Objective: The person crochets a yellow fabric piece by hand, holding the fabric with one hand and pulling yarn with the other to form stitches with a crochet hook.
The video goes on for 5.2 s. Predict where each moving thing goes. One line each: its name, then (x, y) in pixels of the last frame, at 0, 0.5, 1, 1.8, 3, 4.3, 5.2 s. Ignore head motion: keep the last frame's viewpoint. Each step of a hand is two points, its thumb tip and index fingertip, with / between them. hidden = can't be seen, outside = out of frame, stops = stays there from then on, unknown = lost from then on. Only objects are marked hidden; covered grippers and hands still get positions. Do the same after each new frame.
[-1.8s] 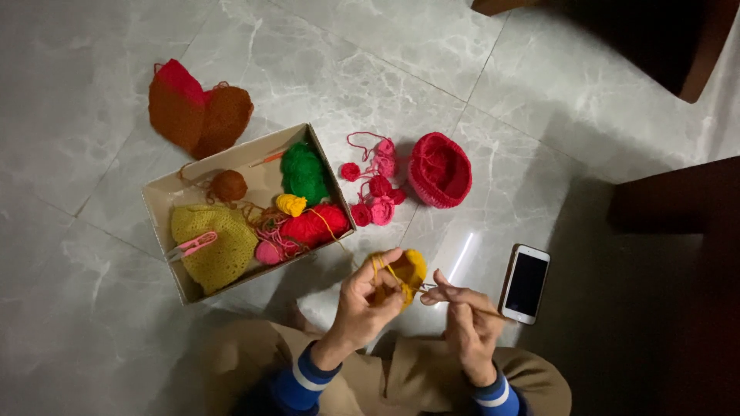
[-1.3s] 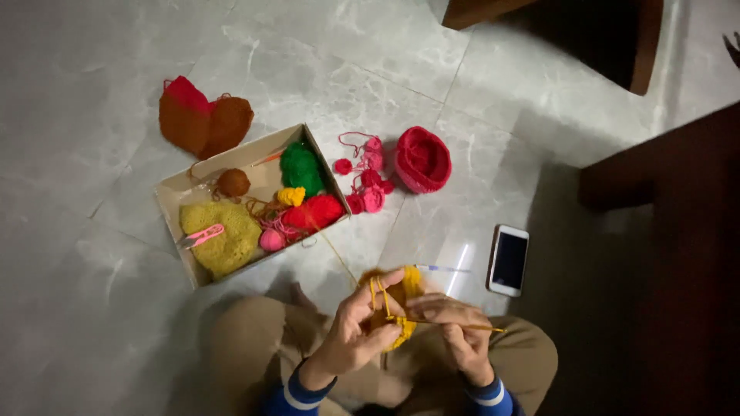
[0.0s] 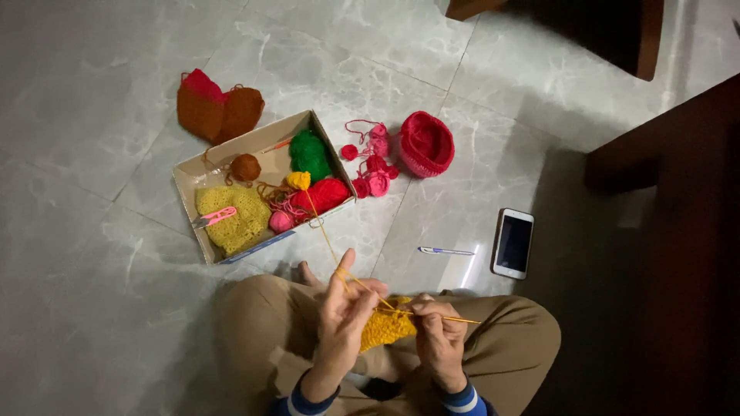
yellow crocheted fabric piece: (386, 325) (388, 320) (389, 323) (387, 320) (369, 325) (393, 224) (393, 227)
gold crochet hook: (437, 317) (440, 311) (438, 300) (438, 304) (433, 352) (429, 210) (430, 213)
left hand: (374, 298)/(353, 252) (387, 313)/(352, 248) (385, 314)/(365, 252) (382, 311)/(369, 255) (373, 302)/(383, 262) (395, 219)/(383, 176) (386, 217)/(383, 181)
right hand: (428, 315)/(419, 312) (432, 308)/(422, 306) (445, 297)/(429, 299) (440, 302)/(431, 304) (412, 351)/(410, 338) (438, 207)/(424, 206) (435, 211)/(424, 212)

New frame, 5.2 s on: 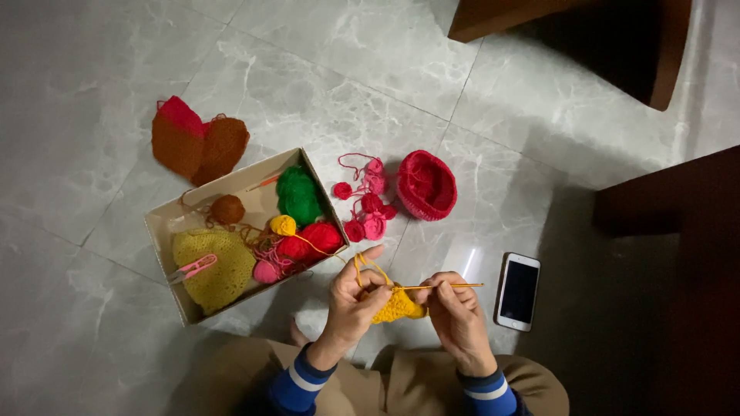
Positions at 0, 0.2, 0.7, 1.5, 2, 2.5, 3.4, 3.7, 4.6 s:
yellow crocheted fabric piece: (397, 305) (396, 305) (398, 298) (399, 297) (399, 307) (395, 299) (394, 288) (398, 291) (395, 317)
gold crochet hook: (437, 287) (435, 289) (438, 287) (438, 291) (437, 293) (441, 295) (432, 306) (431, 305) (426, 307)
left hand: (387, 293)/(384, 251) (389, 293)/(386, 253) (388, 300)/(383, 256) (389, 301)/(391, 295) (388, 302)/(388, 265) (391, 299)/(388, 250) (405, 309)/(359, 244) (405, 310)/(359, 247) (408, 317)/(370, 246)
right hand: (444, 284)/(431, 285) (445, 286)/(434, 286) (446, 283)/(434, 284) (443, 288)/(432, 289) (442, 288)/(431, 293) (443, 294)/(431, 292) (421, 315)/(418, 308) (423, 310)/(418, 303) (418, 323)/(414, 308)

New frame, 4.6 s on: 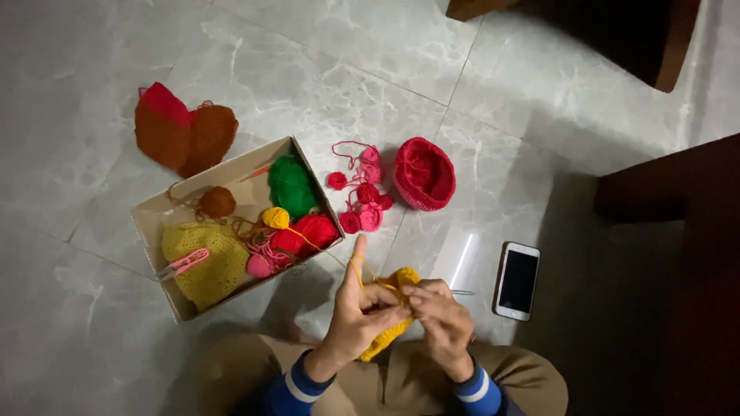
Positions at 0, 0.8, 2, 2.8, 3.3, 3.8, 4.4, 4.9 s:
yellow crocheted fabric piece: (391, 312) (390, 309) (394, 314) (394, 330) (395, 340) (393, 305) (400, 314) (401, 317)
gold crochet hook: (422, 300) (459, 312) (463, 316) (462, 325) (459, 331) (438, 307) (446, 293) (438, 287)
left hand: (404, 313)/(363, 239) (395, 313)/(368, 237) (388, 323)/(392, 254) (389, 336)/(406, 265) (375, 340)/(407, 276) (400, 318)/(387, 245) (390, 306)/(386, 248) (385, 299)/(384, 253)
right hand: (414, 317)/(410, 302) (447, 311)/(437, 304) (459, 318)/(452, 318) (447, 328)/(441, 321) (444, 339)/(439, 332) (425, 306)/(415, 299) (445, 292)/(437, 283) (447, 279)/(433, 277)

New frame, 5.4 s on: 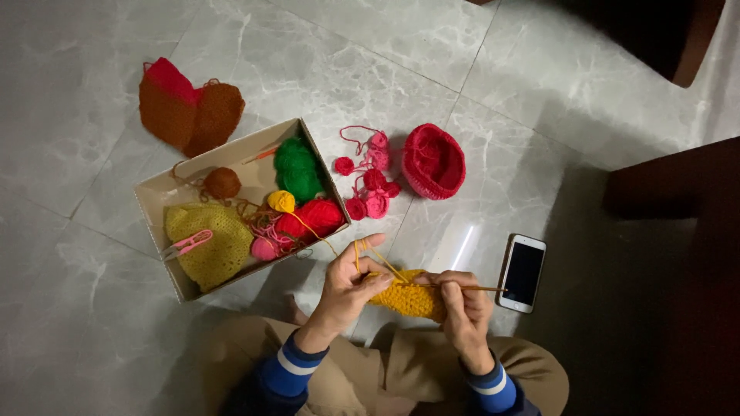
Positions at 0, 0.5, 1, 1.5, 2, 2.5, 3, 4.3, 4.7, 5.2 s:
yellow crocheted fabric piece: (408, 296) (401, 276) (397, 283) (382, 288) (394, 289) (400, 289) (391, 286) (398, 308) (399, 321) (397, 312)
gold crochet hook: (453, 287) (419, 296) (447, 287) (408, 276) (452, 303) (448, 288) (414, 286) (451, 291) stops
left hand: (387, 283)/(384, 239) (390, 284)/(383, 231) (384, 279)/(386, 239) (403, 291)/(389, 239) (396, 295)/(388, 233) (398, 294)/(394, 241) (403, 298)/(386, 236) (389, 305)/(408, 267) (376, 307)/(402, 278) (394, 303)/(406, 270)
right hand: (447, 285)/(439, 280) (406, 299)/(405, 288) (451, 286)/(441, 283) (406, 290)/(406, 279) (439, 295)/(430, 289) (449, 284)/(436, 282) (406, 296)/(404, 285) (456, 289)/(445, 287) (455, 297)/(443, 294) (450, 294)/(441, 293)

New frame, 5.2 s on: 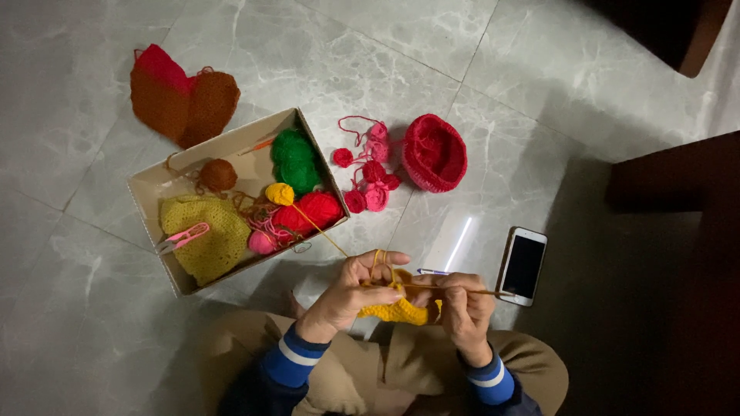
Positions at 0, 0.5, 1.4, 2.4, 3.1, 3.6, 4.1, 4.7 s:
yellow crocheted fabric piece: (398, 305) (399, 316) (402, 278) (404, 269) (395, 270) (398, 283) (403, 287) (398, 290)
gold crochet hook: (453, 290) (453, 285) (435, 277) (416, 270) (451, 291) (458, 276) (449, 281) (431, 292)
small yellow yarn ball: (280, 194) (280, 194) (280, 194) (280, 194) (280, 194) (284, 190) (284, 192) (319, 183)
left hand: (395, 296)/(407, 262) (390, 302)/(405, 285) (398, 285)/(399, 238) (392, 270)/(388, 242) (387, 278)/(391, 257) (391, 286)/(396, 253) (397, 291)/(403, 253) (400, 285)/(392, 238)
right hand: (452, 287)/(443, 286) (463, 281)/(448, 284) (430, 287)/(427, 273) (420, 297)/(417, 296) (449, 289)/(440, 285) (460, 273)/(448, 272) (445, 278)/(435, 276) (426, 293)/(417, 286)

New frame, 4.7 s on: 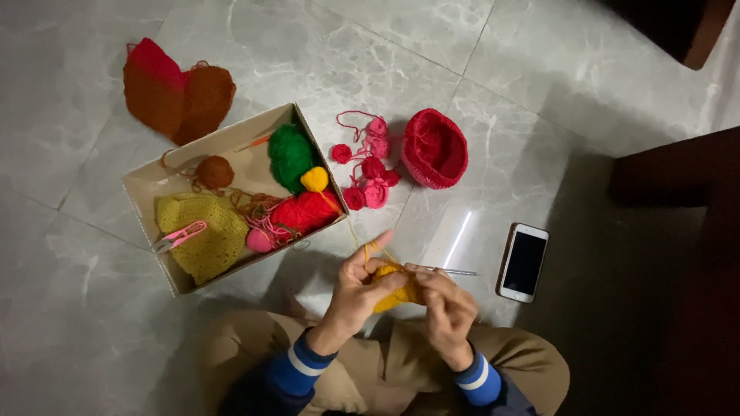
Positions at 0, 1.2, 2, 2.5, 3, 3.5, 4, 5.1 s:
yellow crocheted fabric piece: (397, 287) (400, 285) (396, 272) (399, 277) (400, 288) (402, 296) (401, 278) (406, 297)
gold crochet hook: (430, 289) (451, 270) (416, 290) (443, 293) (451, 283) (456, 292) (442, 276) (462, 271)
left hand: (399, 281)/(391, 234) (389, 281)/(393, 244) (398, 287)/(380, 225) (392, 283)/(389, 228) (380, 281)/(390, 250) (389, 299)/(402, 244) (401, 295)/(402, 236) (389, 289)/(398, 246)
right hand: (425, 290)/(416, 283) (459, 267)/(444, 267) (406, 288)/(403, 272) (435, 289)/(430, 283) (461, 281)/(449, 277) (452, 291)/(441, 289) (442, 273)/(429, 271) (470, 266)/(454, 269)

